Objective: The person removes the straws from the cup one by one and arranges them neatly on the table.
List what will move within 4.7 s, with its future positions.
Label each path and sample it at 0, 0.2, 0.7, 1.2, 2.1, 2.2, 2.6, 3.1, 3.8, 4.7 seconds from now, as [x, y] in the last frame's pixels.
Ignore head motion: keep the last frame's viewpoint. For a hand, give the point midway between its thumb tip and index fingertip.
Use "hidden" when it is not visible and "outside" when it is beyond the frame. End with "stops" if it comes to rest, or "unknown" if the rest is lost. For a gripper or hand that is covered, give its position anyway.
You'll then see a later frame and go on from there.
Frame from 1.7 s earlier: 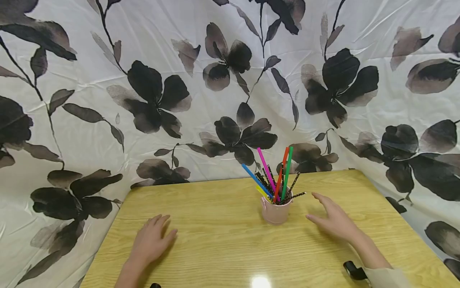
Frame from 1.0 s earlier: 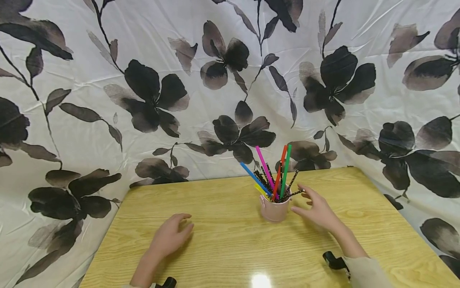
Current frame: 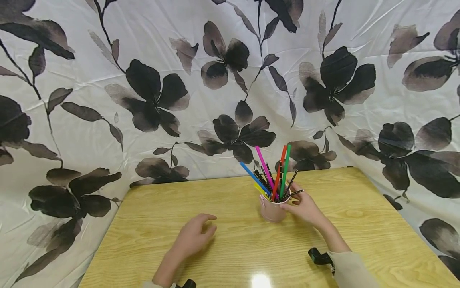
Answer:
yellow straw: [262, 191] [262, 191] [262, 191] [262, 191] [262, 191] [262, 191] [263, 193] [264, 193] [244, 180] [218, 176]
left hand: [211, 221] [214, 224] [222, 222] [236, 211] [252, 196] [253, 195] [256, 195] [258, 194] [230, 174] [205, 157]

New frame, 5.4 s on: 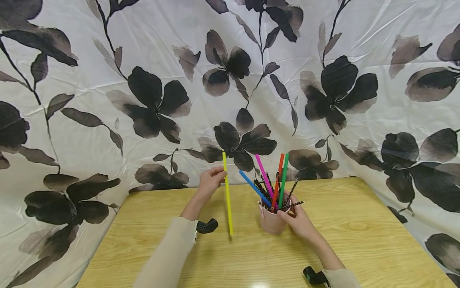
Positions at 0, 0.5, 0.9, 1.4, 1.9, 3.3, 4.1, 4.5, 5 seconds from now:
yellow straw: [228, 194] [230, 202] [231, 209] [237, 211] [242, 211] [244, 214] stops
left hand: [219, 170] [222, 180] [224, 184] [231, 189] [234, 192] [237, 195] [238, 195] [238, 194] [236, 191]

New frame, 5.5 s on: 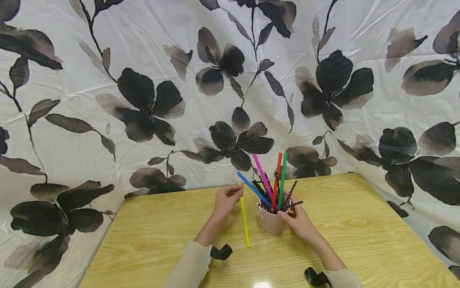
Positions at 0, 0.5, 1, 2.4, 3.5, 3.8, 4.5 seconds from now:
blue straw: [254, 190] [254, 190] [254, 189] [215, 174] [219, 203] [220, 206] [222, 209]
left hand: [236, 188] [240, 189] [245, 187] [201, 155] [211, 180] [212, 183] [214, 186]

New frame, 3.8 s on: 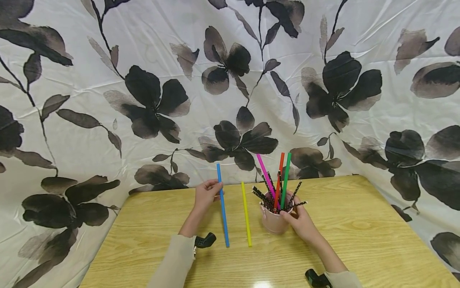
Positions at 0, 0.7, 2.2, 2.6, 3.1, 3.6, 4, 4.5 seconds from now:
blue straw: [223, 205] [224, 208] [231, 214] stops
left hand: [215, 181] [217, 184] [226, 192] [226, 194] stops

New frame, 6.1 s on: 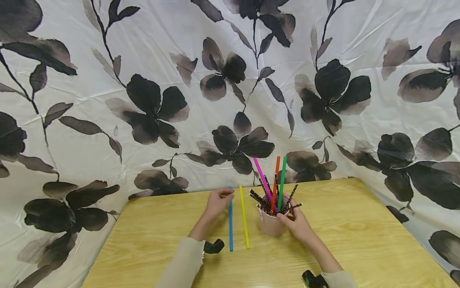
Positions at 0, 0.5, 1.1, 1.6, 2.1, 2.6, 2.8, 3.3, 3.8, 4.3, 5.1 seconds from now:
pink straw: [265, 183] [265, 183] [265, 183] [265, 181] [241, 157] [199, 170] [194, 183] [199, 199] [203, 211] [210, 216] [215, 220]
left hand: [227, 192] [240, 173] [250, 169] [254, 168] [222, 137] [192, 141] [191, 152] [197, 171] [203, 183] [207, 190] [212, 195]

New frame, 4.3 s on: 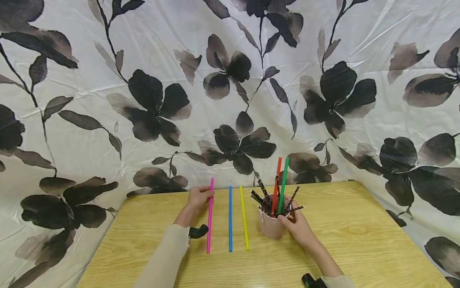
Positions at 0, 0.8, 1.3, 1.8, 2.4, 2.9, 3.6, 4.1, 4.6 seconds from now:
left hand: [207, 189] [212, 195] [213, 196] [214, 196] [214, 196] [214, 196] [213, 195] [214, 185] [234, 164]

